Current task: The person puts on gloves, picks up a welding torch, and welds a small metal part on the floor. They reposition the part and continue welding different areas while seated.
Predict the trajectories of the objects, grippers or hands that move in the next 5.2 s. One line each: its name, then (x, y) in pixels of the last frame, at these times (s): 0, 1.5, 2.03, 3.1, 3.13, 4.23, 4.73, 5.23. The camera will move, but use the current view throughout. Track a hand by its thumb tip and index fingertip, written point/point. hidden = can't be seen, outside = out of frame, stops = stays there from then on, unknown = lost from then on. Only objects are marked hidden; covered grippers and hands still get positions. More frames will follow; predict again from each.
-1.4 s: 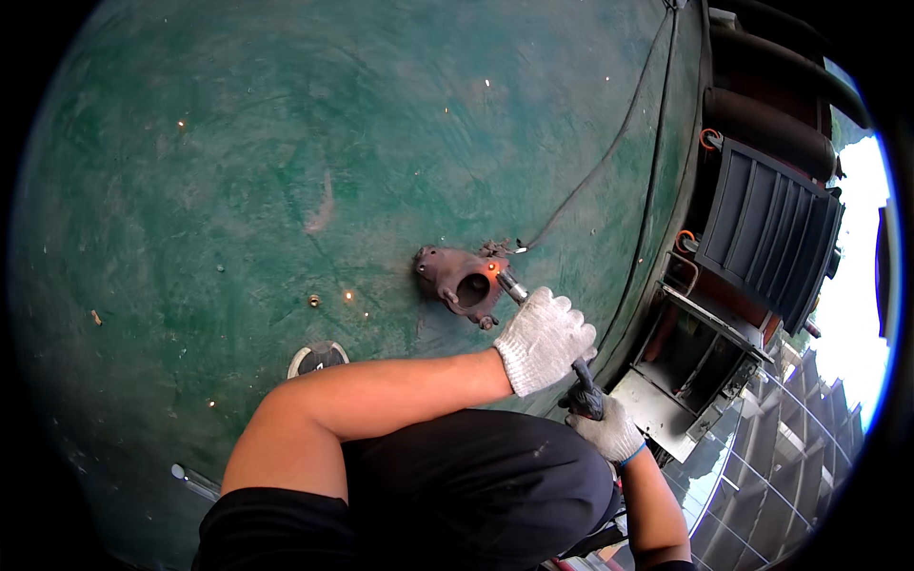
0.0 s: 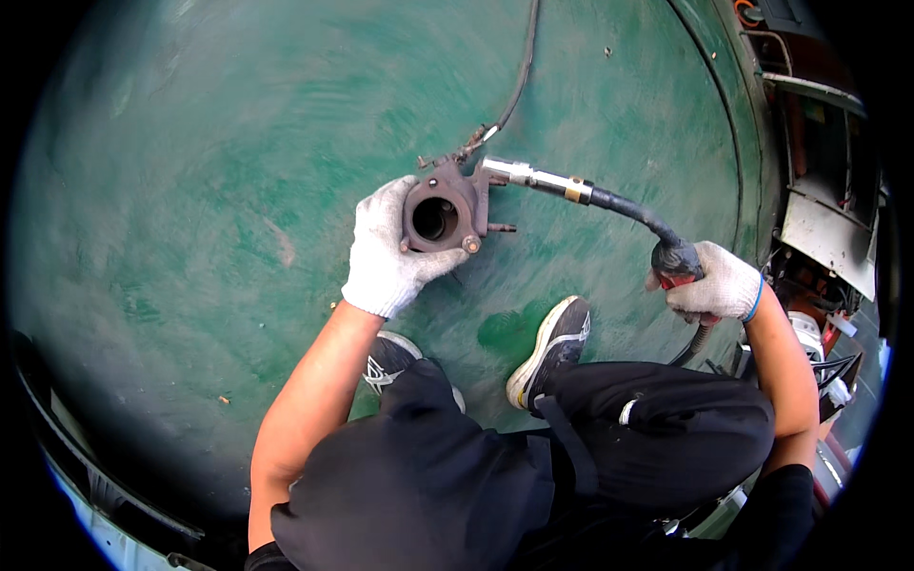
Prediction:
welding torch with red handle: (643, 217) (627, 247) (565, 344) (577, 326) (577, 326) (572, 324) stops
left hand: (461, 255)/(418, 182) (532, 276)/(559, 205) (558, 302)/(535, 292) (559, 292)/(542, 286) (559, 292)/(542, 286) (565, 290)/(540, 279) (557, 295)/(534, 283) (564, 294)/(531, 284)
right hand: (672, 302)/(657, 286) (647, 329)/(638, 311) (568, 408)/(578, 390) (581, 399)/(591, 381) (581, 400)/(591, 381) (580, 395)/(590, 376) (580, 398)/(588, 376) (573, 397)/(581, 381)

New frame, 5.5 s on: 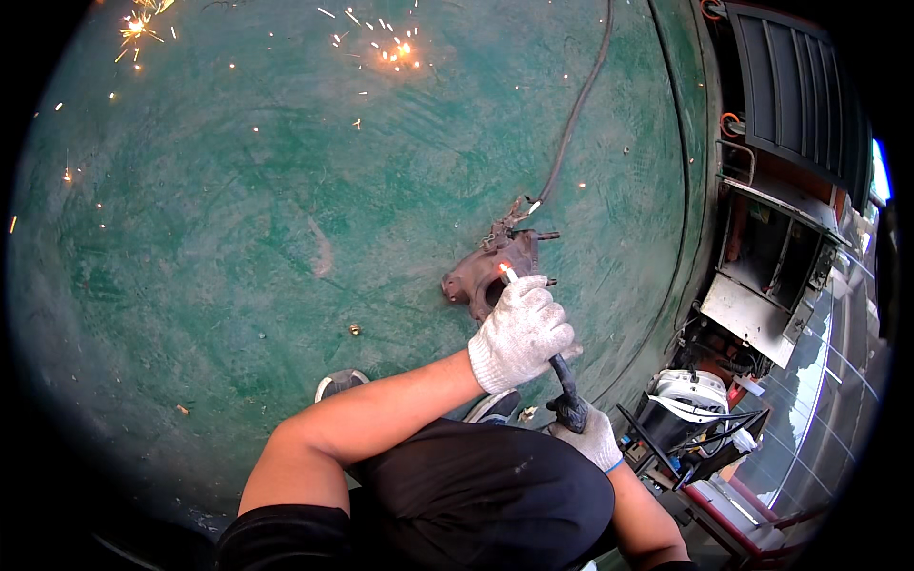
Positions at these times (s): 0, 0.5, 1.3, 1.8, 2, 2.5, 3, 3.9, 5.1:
welding torch with red handle: (561, 371) (565, 370) (563, 371) (561, 371) (561, 371) (561, 371) (567, 373) (582, 364) (599, 350)
left hand: (572, 351)/(555, 341) (574, 352)/(558, 339) (571, 349)/(554, 342) (571, 350)/(553, 340) (574, 354)/(552, 343) (573, 358)/(553, 346) (572, 363)/(560, 344) (563, 355)/(579, 329) (568, 350)/(590, 315)
right hand: (551, 425)/(555, 412) (556, 425)/(559, 410) (554, 425)/(555, 412) (552, 427)/(554, 408) (548, 428)/(551, 408) (548, 430)/(551, 413) (556, 430)/(557, 415) (570, 426)/(565, 410) (597, 413)/(594, 403)

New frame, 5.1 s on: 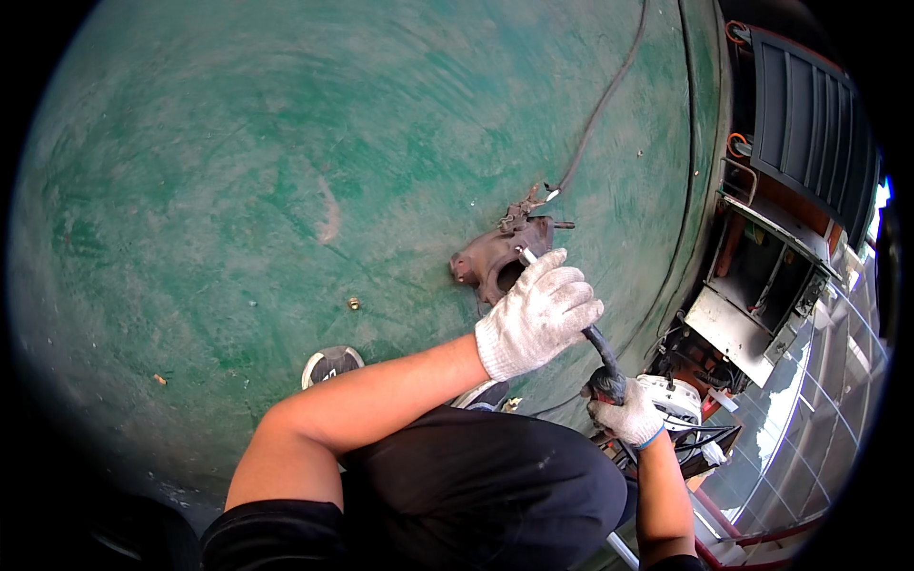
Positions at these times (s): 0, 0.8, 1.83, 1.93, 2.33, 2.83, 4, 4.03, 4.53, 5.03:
welding torch with red handle: (600, 345) (598, 345) (596, 348) (596, 349) (596, 349) (598, 350) (597, 354) (596, 354) (640, 336) (645, 308)
right hand: (590, 409)/(587, 398) (591, 411)/(591, 404) (586, 415)/(581, 404) (585, 414)/(581, 404) (585, 413)/(580, 402) (585, 416)/(583, 404) (582, 418)/(575, 403) (581, 418)/(574, 404) (621, 408)/(613, 392) (619, 383)/(612, 364)

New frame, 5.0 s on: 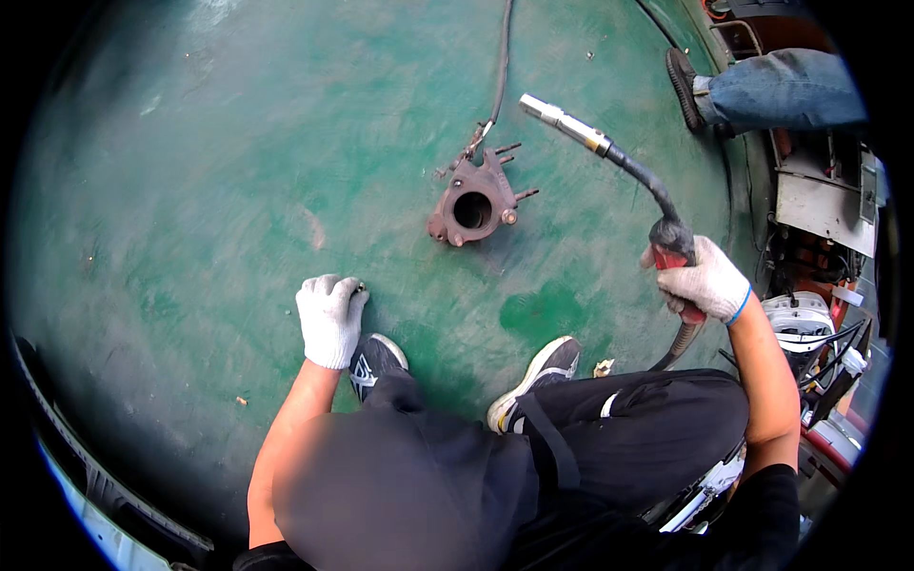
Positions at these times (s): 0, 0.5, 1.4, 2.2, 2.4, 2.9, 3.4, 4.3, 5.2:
welding torch with red handle: (650, 183) (661, 182) (641, 209) (613, 243) (619, 226) (621, 210) (641, 200) (651, 238) (626, 184)
small brass nut: (360, 288) (455, 181) (399, 182) (320, 213) stops
left hand: (362, 297)/(356, 283) (453, 196)/(445, 179) (400, 189)/(389, 182) (571, 236)/(571, 199) (571, 222)/(568, 182) (576, 217)/(560, 163) (488, 226)/(451, 194) (449, 213)/(431, 155) (446, 222)/(433, 179)
right hand: (663, 282)/(650, 265) (667, 281)/(654, 265) (659, 300)/(648, 284) (640, 329)/(626, 315) (653, 311)/(638, 300) (667, 300)/(654, 289) (658, 298)/(649, 284) (663, 321)/(652, 306) (612, 231)/(614, 230)

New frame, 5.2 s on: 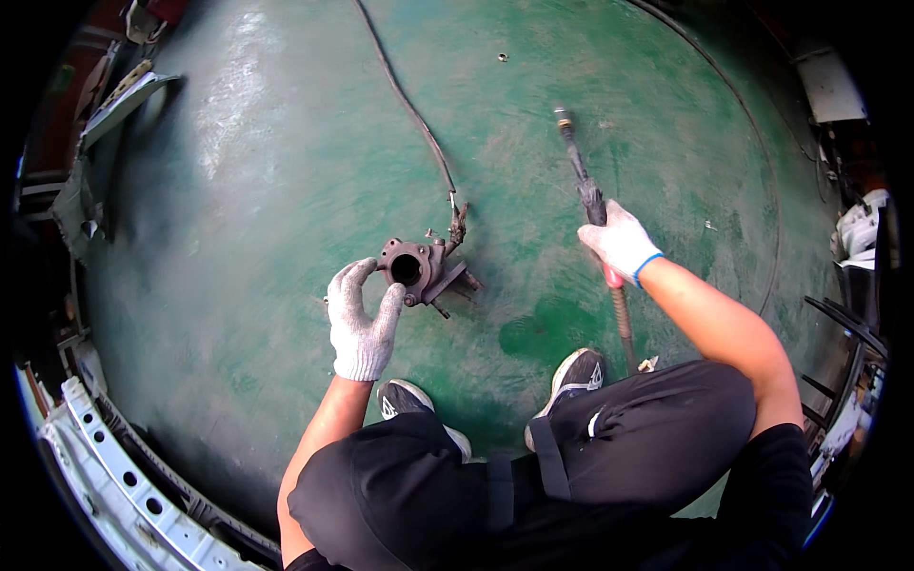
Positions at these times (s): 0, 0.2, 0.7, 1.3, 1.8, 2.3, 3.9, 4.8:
rusty cast metal housing: (424, 271) (418, 274) (419, 269) (397, 263) (411, 319) (374, 301) (388, 285) (381, 285)
ground clamp with cable: (457, 223) (457, 223) (457, 222) (436, 225) (467, 303) (413, 268) (412, 255) (410, 251)
left hand: (394, 291)/(371, 263) (381, 299)/(352, 280) (394, 276)/(394, 275) (378, 265)/(367, 243) (392, 320)/(385, 292) (350, 305)/(348, 280) (375, 283)/(368, 271) (319, 278)/(295, 268)
right hand: (584, 234)/(595, 228) (575, 221)/(594, 207) (437, 201)/(456, 203) (420, 205)/(433, 205) (451, 290)/(460, 303) (396, 244)/(402, 254) (418, 243)/(433, 238) (571, 241)/(602, 221)

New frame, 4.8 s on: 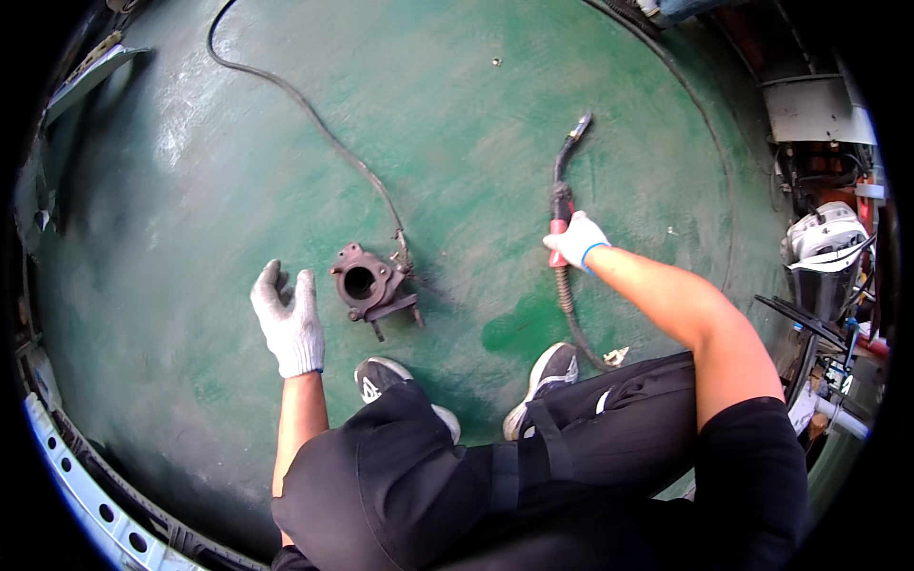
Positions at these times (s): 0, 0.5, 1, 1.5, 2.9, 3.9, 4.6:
welding torch with red handle: (560, 177) (562, 196) (545, 294) (546, 283) (549, 277) (540, 267) (549, 270)
left hand: (300, 274)/(273, 263) (494, 305)/(485, 241) (504, 298)/(487, 285) (497, 282)/(489, 279) (507, 277)/(487, 275) (501, 276)/(482, 266) (506, 280)/(490, 268)
right hand: (547, 243)/(574, 225) (575, 294)/(576, 253) (581, 359)/(579, 342) (575, 351)/(575, 336) (584, 343)/(582, 330) (584, 332)/(586, 320) (590, 342)/(589, 327)

